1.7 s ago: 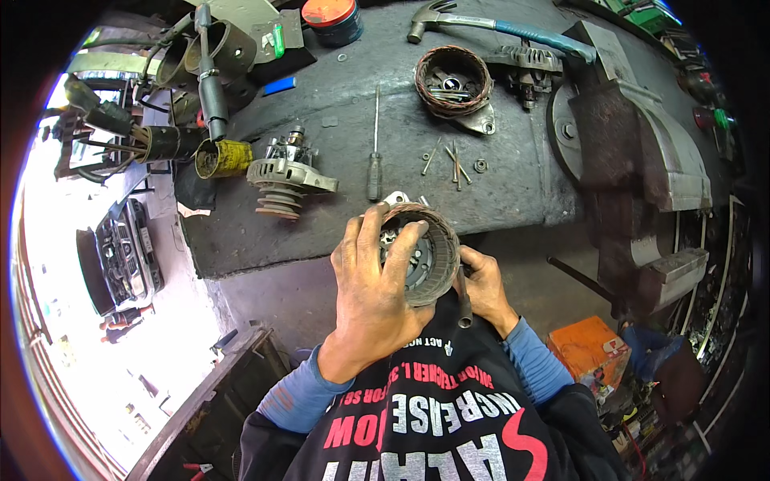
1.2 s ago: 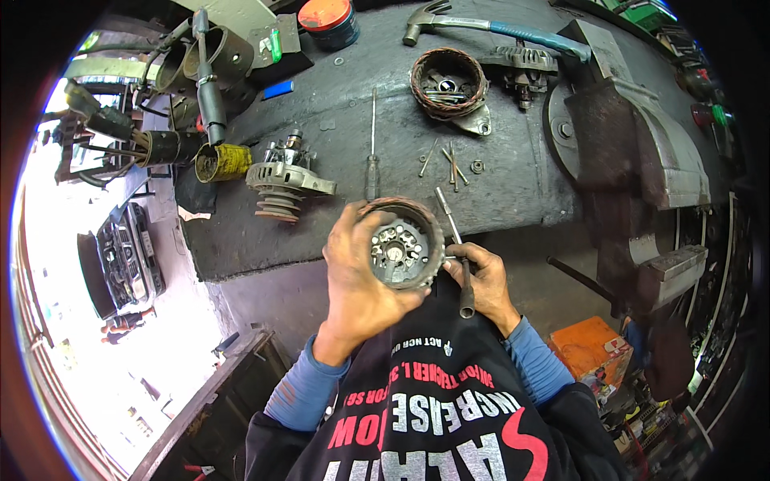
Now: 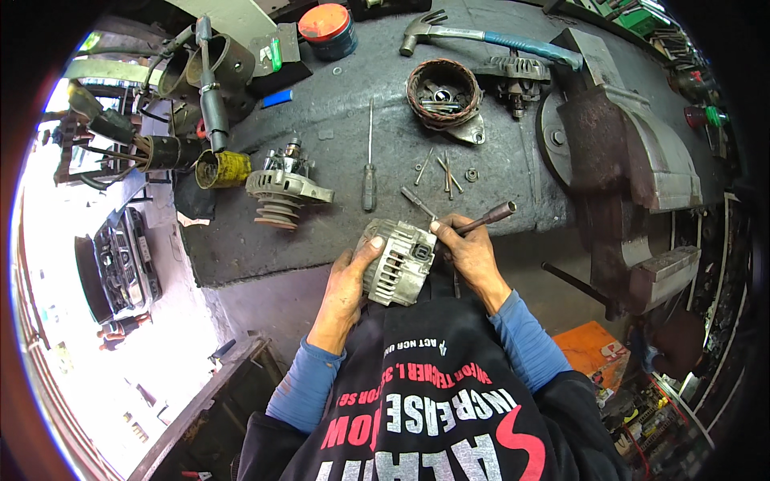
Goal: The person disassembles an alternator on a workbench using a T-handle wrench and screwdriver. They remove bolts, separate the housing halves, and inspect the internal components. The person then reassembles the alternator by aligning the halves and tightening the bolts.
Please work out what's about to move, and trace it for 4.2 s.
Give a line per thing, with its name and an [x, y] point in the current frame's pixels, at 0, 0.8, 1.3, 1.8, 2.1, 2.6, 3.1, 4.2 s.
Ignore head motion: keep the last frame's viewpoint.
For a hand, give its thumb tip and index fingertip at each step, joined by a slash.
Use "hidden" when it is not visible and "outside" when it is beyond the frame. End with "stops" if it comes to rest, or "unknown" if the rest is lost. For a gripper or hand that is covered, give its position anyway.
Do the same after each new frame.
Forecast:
silver alternator housing with stator: [397, 261] [389, 265] [400, 253] [406, 237] [406, 229] [412, 226] [403, 230] [420, 225]
three-way socket wrench: [450, 228] [446, 228] [469, 225] [465, 222] [463, 207] [524, 213] [379, 201] [409, 203]
left hand: [376, 240]/[375, 241] [383, 232]/[389, 235] [344, 222]/[382, 216] [353, 218]/[365, 229] [352, 199]/[360, 210] [371, 190]/[374, 197] [372, 181]/[374, 191] [380, 175]/[382, 189]
right hand: [431, 224]/[432, 234] [427, 225]/[423, 233] [450, 230]/[451, 221] [440, 208]/[441, 222] [440, 198]/[439, 205] [517, 207]/[511, 171] [368, 205]/[352, 163] [397, 218]/[409, 209]

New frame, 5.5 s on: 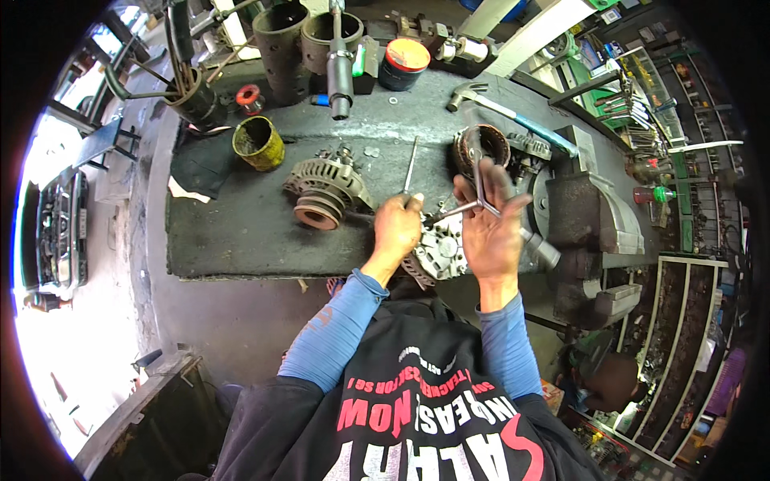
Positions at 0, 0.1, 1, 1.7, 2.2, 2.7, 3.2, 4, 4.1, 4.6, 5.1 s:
silver alternator housing with stator: [436, 249] [434, 246] [427, 250] [422, 247] [423, 244] [414, 247] [415, 245] [409, 245] stops
three-way socket wrench: [481, 202] [478, 215] [479, 215] [465, 199] [519, 204] [534, 261] [521, 244] [520, 245] [518, 246] stops
left hand: [418, 196]/[410, 207] [415, 196]/[409, 207] [406, 193]/[401, 209] [401, 194]/[401, 207] [400, 196]/[398, 212] [400, 201]/[389, 199] [400, 226]/[397, 216] [394, 227]/[390, 217] stops
right hand: [516, 198]/[488, 168] [488, 173]/[451, 157] [473, 174]/[433, 159] [433, 200]/[426, 173] [490, 202]/[487, 194] [534, 246]/[524, 247] [516, 237]/[511, 239] [511, 243]/[508, 247] [511, 244]/[508, 248] [513, 252]/[510, 255] [511, 254]/[508, 258]

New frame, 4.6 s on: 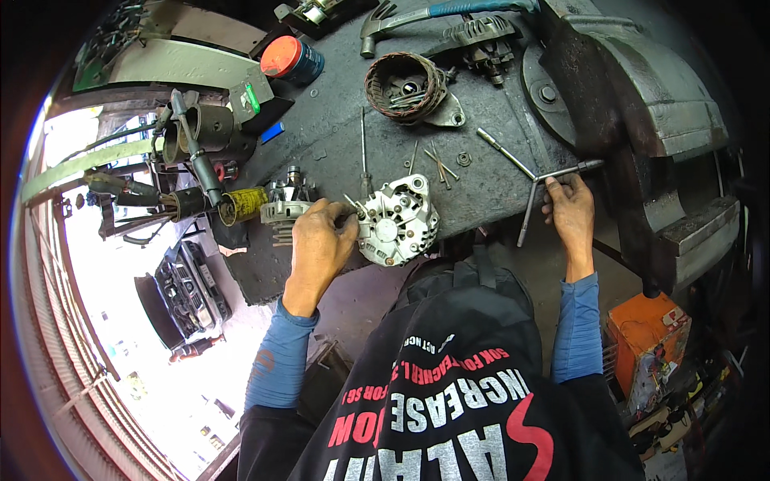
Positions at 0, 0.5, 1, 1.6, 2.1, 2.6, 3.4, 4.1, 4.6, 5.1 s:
silver alternator housing with stator: [397, 222] [396, 224] [395, 224] [398, 224] [401, 223] [402, 221] [409, 239] [390, 238] [383, 229] [380, 237]
left hand: [352, 219]/[349, 211] [353, 220]/[349, 213] [353, 220]/[348, 212] [356, 217]/[348, 214] [359, 217]/[350, 211] [344, 222]/[345, 219] [392, 283]/[365, 265] [410, 285]/[405, 247] [421, 262]/[413, 239] [413, 274]/[405, 247]
right hand: [549, 179]/[550, 182] [547, 182]/[549, 186] [548, 179]/[549, 185] [553, 182]/[551, 188] [535, 190]/[535, 193] [511, 208]/[515, 205] [462, 200]/[438, 199] [436, 213]/[438, 184] [430, 234]/[432, 221] [423, 253]/[422, 239]

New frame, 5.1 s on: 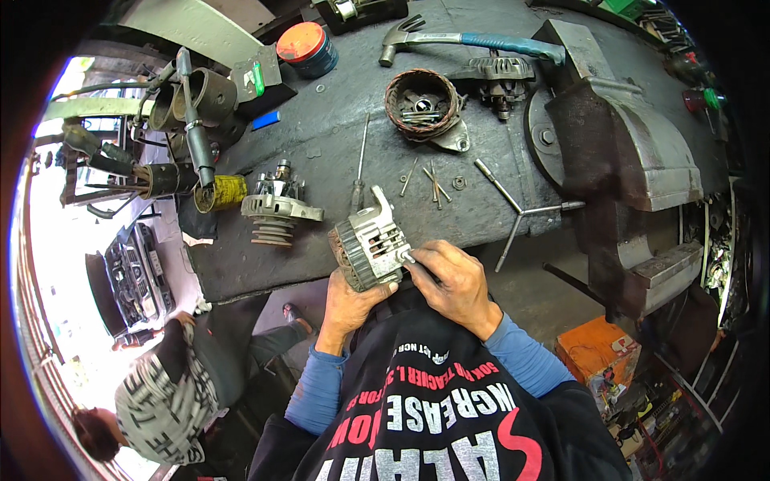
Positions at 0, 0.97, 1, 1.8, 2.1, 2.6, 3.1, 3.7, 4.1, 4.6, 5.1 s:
silver alternator housing with stator: [368, 247] [365, 252] [366, 251] [370, 262] [365, 280] [366, 290] [365, 255] [369, 248] [368, 248] [362, 239] [360, 233]
left hand: [396, 286]/[389, 260] [387, 295]/[377, 265] [386, 295]/[377, 265] [357, 255]/[359, 230] [317, 253]/[350, 239] [330, 263]/[356, 252] [311, 251]/[345, 231] [310, 246]/[347, 224] [311, 248]/[345, 225] [391, 264]/[381, 245] [399, 267]/[383, 247]
right hand: [413, 268]/[415, 254] [410, 274]/[413, 258] [411, 274]/[414, 257] [416, 286]/[418, 222] [421, 305]/[395, 242] [413, 303]/[397, 258] [473, 246]/[473, 236] [429, 264]/[432, 250] [437, 263]/[438, 250] [458, 255]/[459, 246] [457, 256]/[456, 248]

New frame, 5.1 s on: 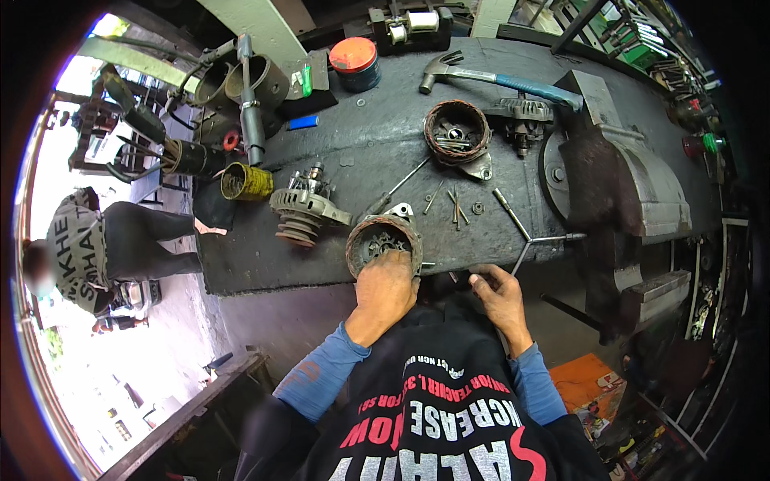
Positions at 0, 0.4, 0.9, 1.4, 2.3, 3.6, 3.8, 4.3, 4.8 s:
silver alternator housing with stator: [384, 245] [388, 252] [405, 258] [408, 260] [397, 272] [390, 269] [389, 269] [402, 271] [400, 272]
dark-handled screwdriver: [389, 195] [389, 195] [389, 195] [389, 195] [501, 253] [436, 292] [435, 293] [435, 314] [435, 298]
left hand: [417, 283]/[405, 262] [375, 271]/[339, 234] [377, 266]/[369, 228] [413, 303]/[379, 230] [400, 313]/[375, 243] [394, 313]/[372, 239] [394, 312]/[373, 239] [408, 315]/[396, 249] [408, 318]/[394, 253]
right hand: [472, 279]/[471, 273] [436, 279]/[439, 263] [439, 290]/[446, 281] [449, 212]/[450, 202] [522, 271]/[542, 247] [444, 314]/[445, 296] [437, 310]/[440, 291] [441, 345]/[435, 325] [444, 327]/[437, 307]

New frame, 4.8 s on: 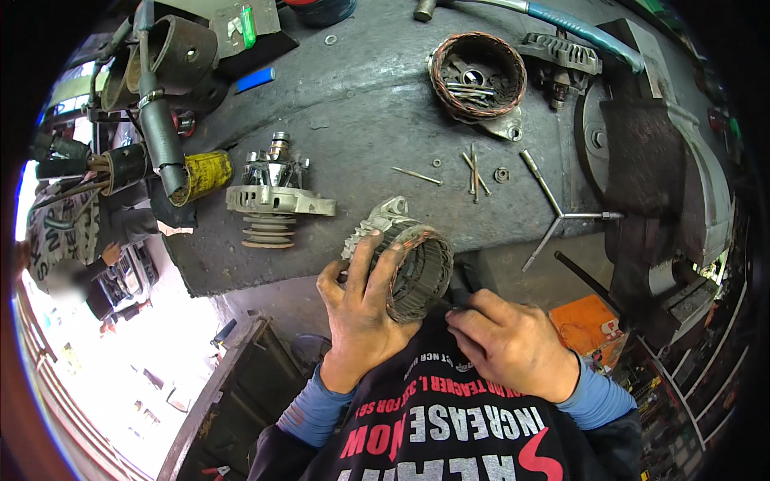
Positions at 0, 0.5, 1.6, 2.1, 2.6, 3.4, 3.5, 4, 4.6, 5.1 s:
silver alternator housing with stator: [402, 263] [423, 251] [446, 245] [446, 242] [447, 243] [449, 250] [451, 251] [449, 248] [450, 251] [454, 255]
three-way socket wrench: [561, 216] [561, 216] [561, 216] [561, 216] [561, 216] [561, 216] [563, 221] [571, 228] [574, 207] [393, 124]
left hand: [415, 313]/[393, 247] [444, 293]/[469, 255] [441, 264]/[371, 227] [433, 262]/[402, 241] [446, 244]/[399, 213] [463, 252]/[409, 202] [466, 259]/[405, 202] [464, 265]/[414, 201] [466, 275]/[419, 205] [467, 283]/[412, 214]
right hand: [461, 337]/[453, 320] [492, 318]/[473, 293] [486, 293]/[482, 284] [478, 291]/[473, 282] [448, 301]/[440, 291] [531, 258]/[534, 243] [549, 237]/[563, 221] [563, 232]/[576, 219] [575, 221]/[603, 152] [411, 141]/[409, 116]

